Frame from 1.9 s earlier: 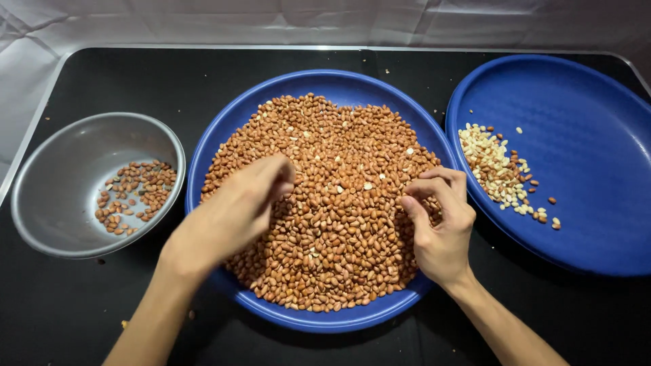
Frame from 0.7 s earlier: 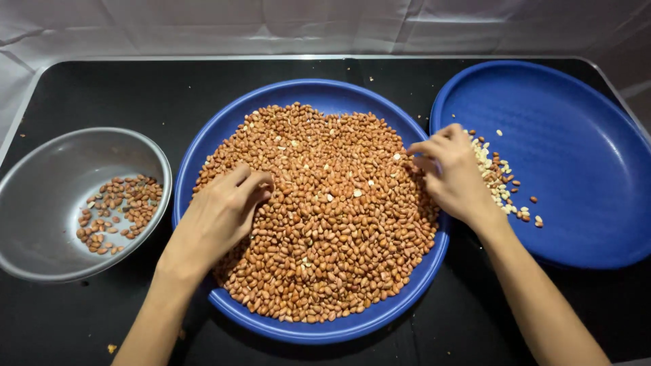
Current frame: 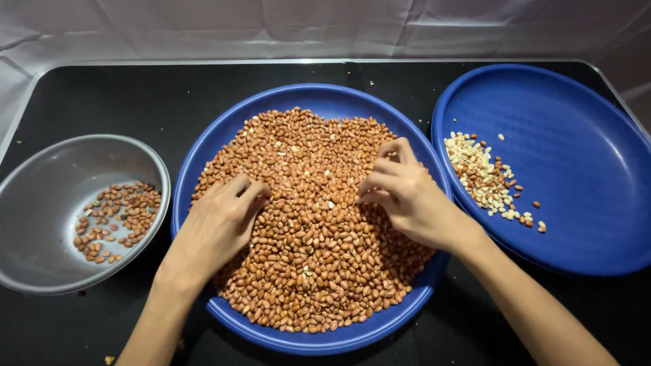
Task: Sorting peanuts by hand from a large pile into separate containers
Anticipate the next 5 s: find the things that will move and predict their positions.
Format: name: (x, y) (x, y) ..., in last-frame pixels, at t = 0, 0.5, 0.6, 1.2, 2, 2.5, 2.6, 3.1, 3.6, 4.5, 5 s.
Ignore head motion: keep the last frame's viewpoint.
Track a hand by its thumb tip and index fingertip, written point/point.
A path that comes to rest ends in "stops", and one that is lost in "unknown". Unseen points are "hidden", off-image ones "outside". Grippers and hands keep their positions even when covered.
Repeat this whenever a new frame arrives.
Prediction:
brown peanut: hidden hidden hidden hidden hidden hidden (371, 238) (390, 215) (488, 156) hidden hidden
left hand: (259, 207)/(264, 202) (250, 210)/(258, 202) (245, 209)/(258, 203) (255, 209)/(259, 202) (245, 222)/(264, 200) (290, 222)/(305, 218) (286, 232)/(307, 217) (283, 230)/(306, 220) (284, 227)/(302, 220) (293, 238)/(324, 229) (304, 247)/(327, 235)
right hand: (359, 195)/(360, 201) (357, 204)/(351, 207) (358, 199)/(355, 206) (483, 148)/(480, 147) (491, 152)/(484, 149) (382, 226)/(372, 237) (379, 231)/(373, 241) (401, 217)/(398, 209) (496, 155)/(506, 154) (370, 242)/(363, 247) (371, 233)/(370, 242)

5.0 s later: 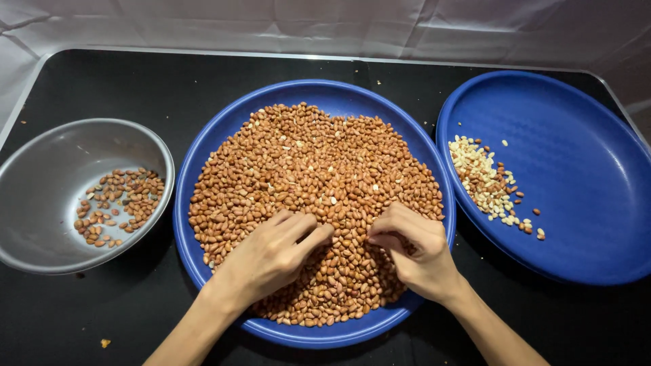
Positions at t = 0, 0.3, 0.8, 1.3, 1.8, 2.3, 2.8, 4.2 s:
left hand: (305, 242)/(329, 231) (305, 239)/(330, 229) (305, 240)/(331, 230) (305, 243)/(329, 232) (298, 244)/(326, 222) (283, 209)/(298, 202) (240, 178)/(232, 172) (235, 189)/(233, 173)
right hand: (373, 232)/(371, 240) (375, 233)/(369, 236) (500, 165)/(498, 166) (396, 221)/(379, 215) (390, 225)/(368, 224) (393, 213)/(381, 215) (315, 305)/(308, 312) (301, 235)/(300, 235)

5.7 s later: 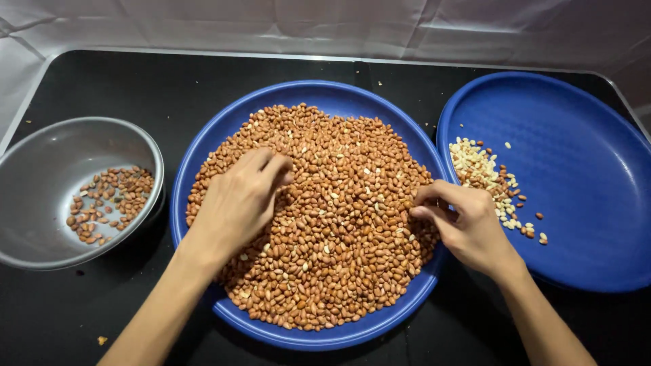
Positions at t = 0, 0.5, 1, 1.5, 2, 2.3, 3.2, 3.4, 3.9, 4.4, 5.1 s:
left hand: (283, 179)/(290, 168) (275, 220)/(294, 208) (292, 248)/(289, 243) (294, 274)/(303, 267) (292, 268)/(298, 260) (291, 273)/(295, 267) (286, 241)/(292, 237) (279, 239)/(294, 239) (316, 267)/(330, 257) (327, 270)/(333, 262) (270, 232)/(290, 219)
right hand: (415, 205)/(411, 207) (397, 219)/(392, 221) (378, 240)/(373, 243) (395, 225)/(394, 232) (398, 222)/(396, 228) (396, 222)/(396, 228) (497, 169)/(495, 168) (500, 173)/(488, 160) (338, 268)/(331, 257) (350, 256)/(349, 260) (496, 172)/(496, 161)

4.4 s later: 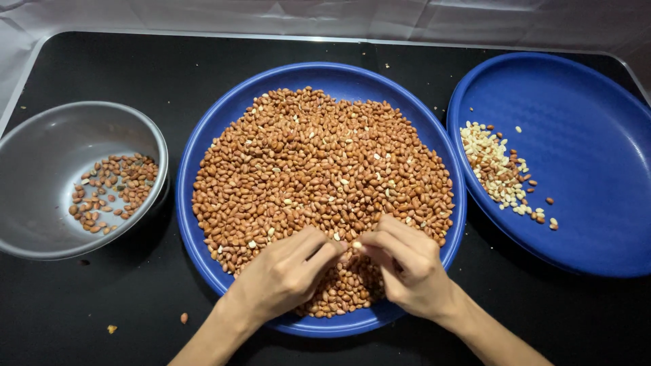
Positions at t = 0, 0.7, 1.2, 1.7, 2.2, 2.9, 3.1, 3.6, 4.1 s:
brown peanut: hidden hidden hidden hidden hidden hidden hidden (378, 226) (472, 164)
left hand: (338, 258)/(344, 250) (278, 220)/(299, 207) (278, 227)/(301, 210) (283, 228)/(304, 210) (283, 233)/(307, 212) (286, 232)/(306, 213) (288, 231)/(303, 217) (303, 228)/(304, 218) (295, 225)/(300, 217)
right hand: (362, 244)/(360, 248) (509, 157)/(509, 146) (409, 227)/(372, 208) (397, 231)/(368, 221) (395, 229)/(373, 229) (395, 227)/(376, 228) (394, 225)/(377, 229) (386, 224)/(381, 236) (488, 176)/(474, 167)

